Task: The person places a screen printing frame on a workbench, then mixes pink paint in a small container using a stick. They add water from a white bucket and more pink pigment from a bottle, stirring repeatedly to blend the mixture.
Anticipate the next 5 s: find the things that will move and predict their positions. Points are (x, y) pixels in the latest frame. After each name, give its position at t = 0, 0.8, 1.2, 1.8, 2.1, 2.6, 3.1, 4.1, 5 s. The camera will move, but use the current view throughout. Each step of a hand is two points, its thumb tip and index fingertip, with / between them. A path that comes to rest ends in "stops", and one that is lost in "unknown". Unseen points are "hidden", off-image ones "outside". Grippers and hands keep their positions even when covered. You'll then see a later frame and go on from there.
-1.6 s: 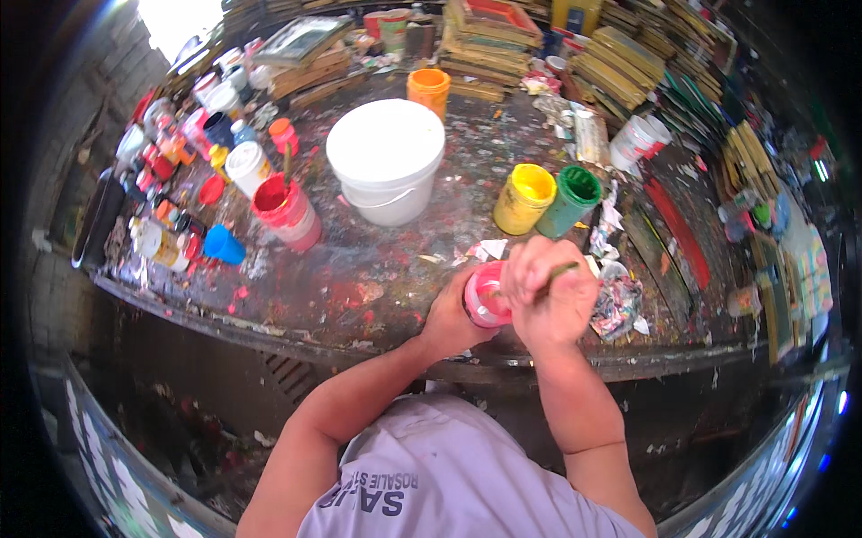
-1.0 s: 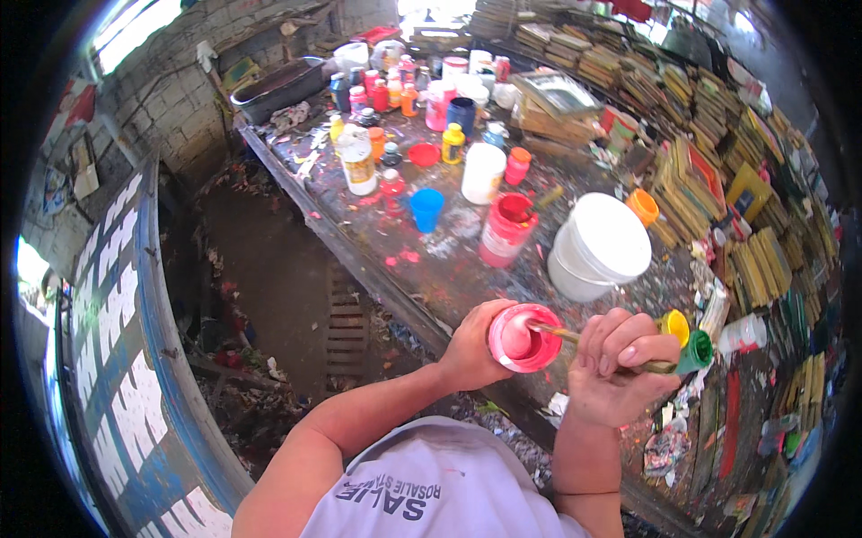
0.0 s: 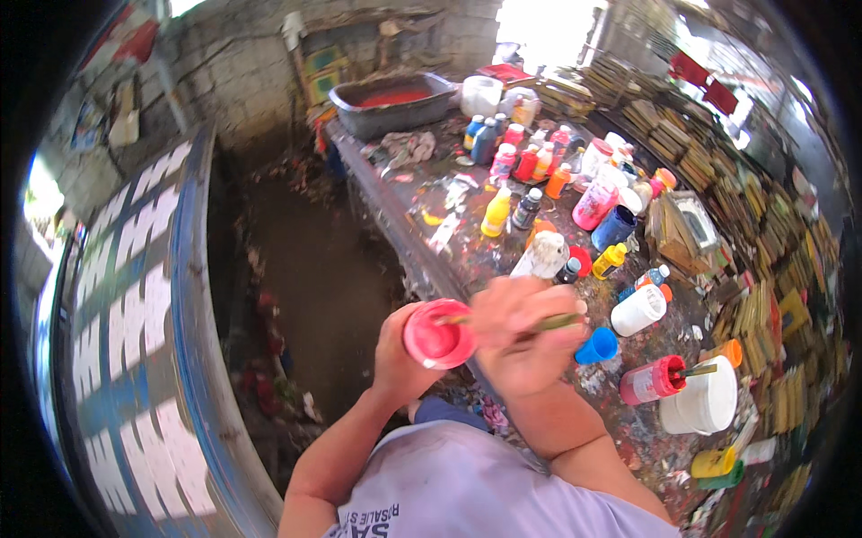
open jar of pink paint: (438, 335) (429, 203) (448, 212) (457, 226) (458, 230) (458, 231) (463, 233) (457, 227) (470, 239)
wooden stirring stick: (519, 323) (455, 173) (441, 167) (478, 162) (481, 152) (472, 159) (490, 155) (479, 176) (480, 172)
left hand: (460, 355)/(426, 308) (434, 234)/(438, 184) (434, 224)/(460, 211) (444, 239)/(470, 207) (439, 243)/(472, 212) (442, 244)/(472, 213) (443, 245)/(473, 213) (441, 241)/(471, 222) (447, 252)/(477, 218)
right hand: (580, 343)/(513, 325) (475, 129)/(444, 147) (449, 126)/(437, 145) (477, 130)/(473, 148) (478, 118)/(473, 138) (486, 122)/(473, 139) (492, 119)/(477, 137) (479, 133)/(471, 153) (480, 132)/(473, 155)

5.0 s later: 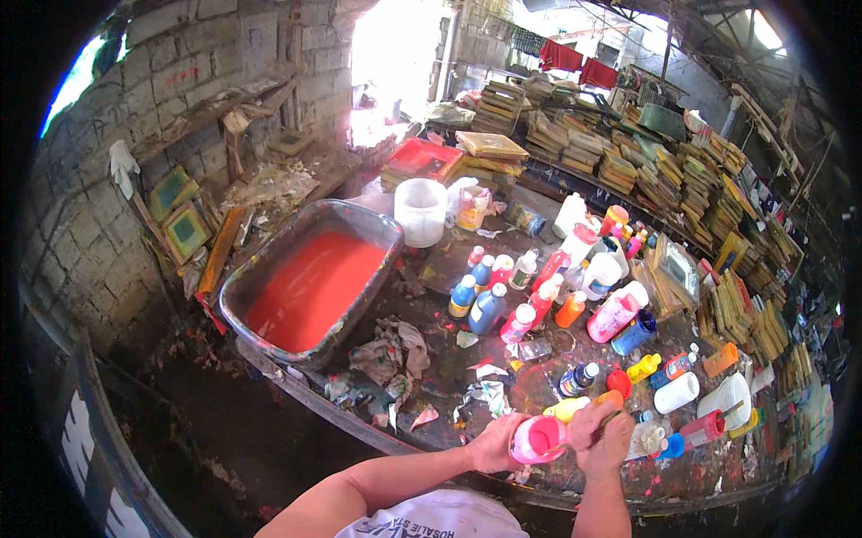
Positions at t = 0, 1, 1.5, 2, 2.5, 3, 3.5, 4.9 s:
left hand: (525, 466)/(534, 416) (531, 464)/(536, 420) (527, 430)/(533, 419) (513, 467)/(527, 418) (516, 467)/(528, 418) (528, 465)/(535, 422) (481, 456)/(495, 409) (415, 397)/(418, 370)
right hand: (621, 421)/(588, 423) (639, 424)/(597, 434) (646, 421)/(604, 429) (609, 412)/(570, 425) (613, 410)/(584, 418) (627, 435)/(590, 430) (591, 498)/(584, 498) (592, 516)/(596, 514)

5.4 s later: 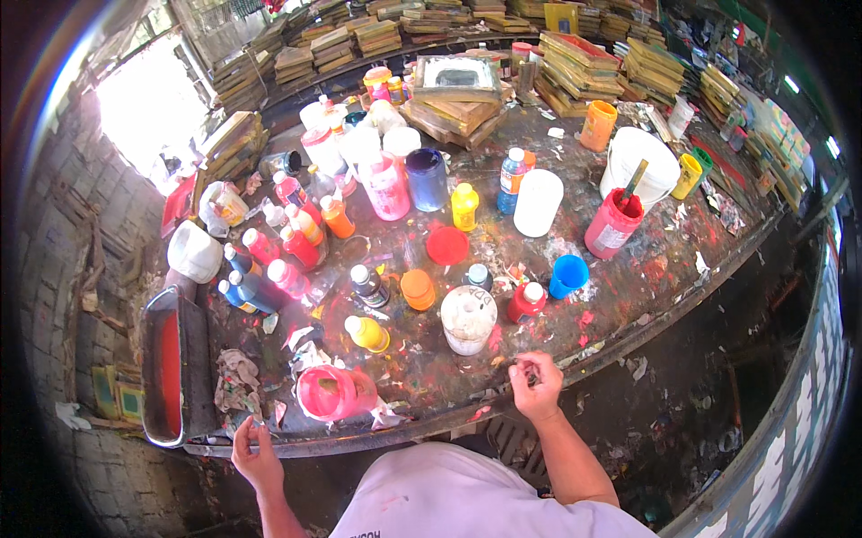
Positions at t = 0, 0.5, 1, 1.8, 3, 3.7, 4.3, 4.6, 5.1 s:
small pink pigment bottle: hidden hidden (525, 172) (505, 112) (194, 343) (240, 362) (266, 376) (285, 379) (290, 379)
orange screw lid: (528, 159) (528, 159) (528, 159) (506, 93) (157, 343) (190, 367) (177, 390) (162, 390) (486, 415)
left hand: (260, 430)/(249, 417) (263, 395)/(243, 380) (263, 467)/(241, 468) outside (242, 333)/(219, 306) (269, 372)/(250, 334) (293, 391)/(271, 355) (303, 392)/(277, 357) (300, 390)/(282, 358)
right hand: (511, 366)/(520, 355) (594, 248)/(602, 222) (533, 159)/(526, 138) (512, 113)/(495, 90) (190, 343)/(190, 302) (228, 366)/(216, 336) (222, 363)/(193, 362) (274, 353)/(182, 354) (518, 418)/(524, 390)

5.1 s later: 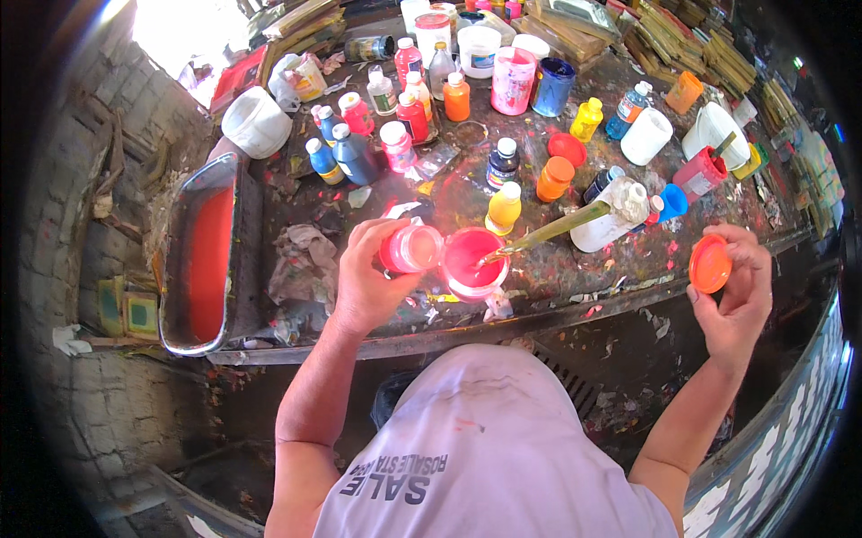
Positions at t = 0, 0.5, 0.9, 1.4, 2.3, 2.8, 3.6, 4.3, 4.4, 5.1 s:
wooden stirring stick: (544, 233) (544, 233) (544, 233) (544, 233) (544, 233) (544, 233) (544, 233) (544, 233) (544, 233) (476, 252)
small pink pigment bottle: (409, 250) (420, 248) (425, 245) (425, 247) (442, 242) (410, 286) (391, 251) (395, 181) (394, 183) (388, 185)
orange screw lid: (710, 264) (675, 295) (674, 300) (670, 303) (521, 268) (425, 288) (396, 240) (392, 168) (390, 170) (381, 168)
left hand: (415, 267)/(404, 223) (415, 267)/(414, 219) (412, 263)/(425, 215) (411, 263)/(420, 217) (455, 274)/(431, 212) (442, 299)/(429, 242) (426, 265)/(398, 213) (415, 188)/(383, 170) (411, 195)/(378, 171) (498, 299)/(474, 241)
right hand: (694, 288)/(725, 250) (656, 316)/(685, 280) (655, 320)/(683, 285) (650, 322)/(675, 289) (498, 287)/(508, 234) (467, 296)/(424, 263) (416, 266)/(403, 199) (607, 292)/(621, 258) (622, 262)/(652, 222) (481, 257)/(450, 250)

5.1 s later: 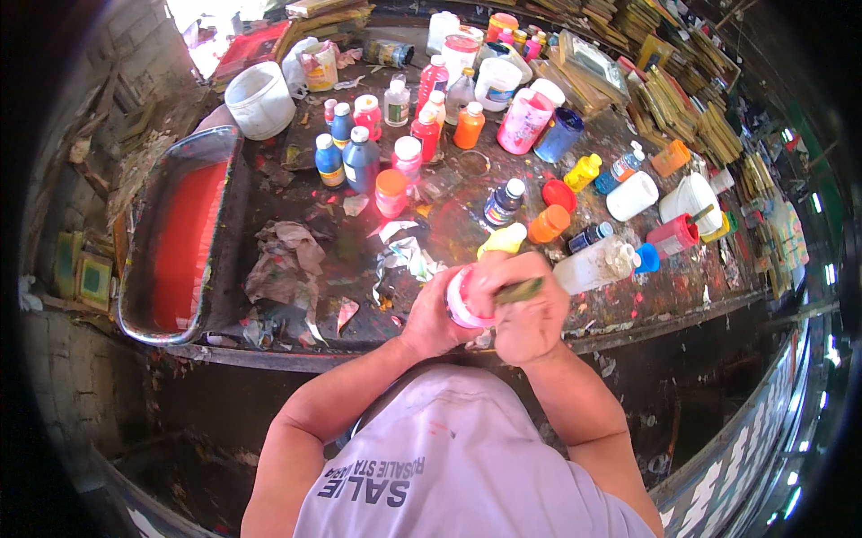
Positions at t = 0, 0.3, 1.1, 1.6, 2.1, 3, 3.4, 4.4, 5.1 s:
open jar of pink paint: (467, 297) (516, 340) (623, 411) (666, 434) (701, 404) (733, 365) (744, 357) (745, 340) (743, 339)
wooden stirring stick: (512, 293) (620, 326) (704, 453) (727, 465) (753, 420) (775, 372) (777, 369) (781, 351) (782, 352)
left hand: (484, 329)/(464, 270) (508, 364)/(505, 298) (597, 429)/(626, 383) (639, 447)/(665, 413) (680, 417)/(698, 391) (715, 377)/(730, 353) (727, 370)/(740, 345) (729, 353)/(740, 326) (728, 352)/(737, 325)
right hand: (534, 302)/(489, 287) (698, 334)/(651, 313) (726, 470)/(698, 454) (736, 482)/(724, 462) (766, 428)/(751, 418) (786, 376)/(774, 373) (782, 367)/(777, 371) (794, 353)/(780, 356) (794, 360)/(778, 355)

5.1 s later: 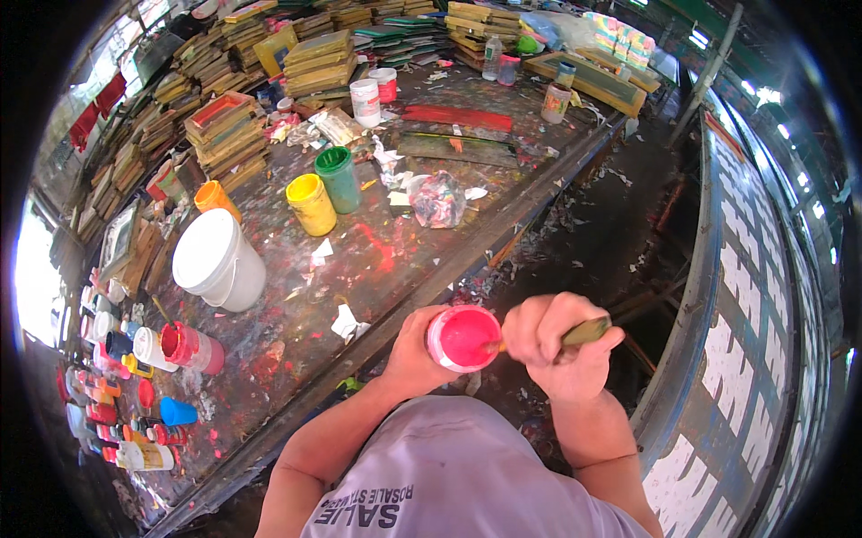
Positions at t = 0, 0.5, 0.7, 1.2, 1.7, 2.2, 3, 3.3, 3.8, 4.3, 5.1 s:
open jar of pink paint: (463, 338) (449, 342) (467, 342) (471, 325) (464, 305) (454, 301) (423, 320) (414, 323) (370, 317) (330, 308) (334, 298)
wooden stirring stick: (552, 338) (533, 353) (553, 335) (517, 336) (482, 323) (489, 300) (462, 344) (441, 351) (417, 272) (336, 274) (368, 237)
left hand: (472, 365)/(450, 309) (470, 372)/(446, 318) (473, 370)/(451, 313) (457, 355)/(432, 300) (446, 343)/(416, 292) (439, 338)/(404, 289) (425, 344)/(385, 292) (415, 347)/(375, 293) (369, 338)/(317, 297) (334, 330)/(292, 297) (117, 376)/(95, 372)
right hand: (627, 343)/(541, 358) (616, 345)/(526, 367) (632, 355)/(555, 361) (612, 326)/(524, 351) (576, 327)/(501, 335) (569, 309)/(493, 326) (570, 347)/(459, 363) (481, 357)/(432, 379) (470, 219)/(423, 245) (287, 264)/(289, 271) (443, 280)/(444, 266)

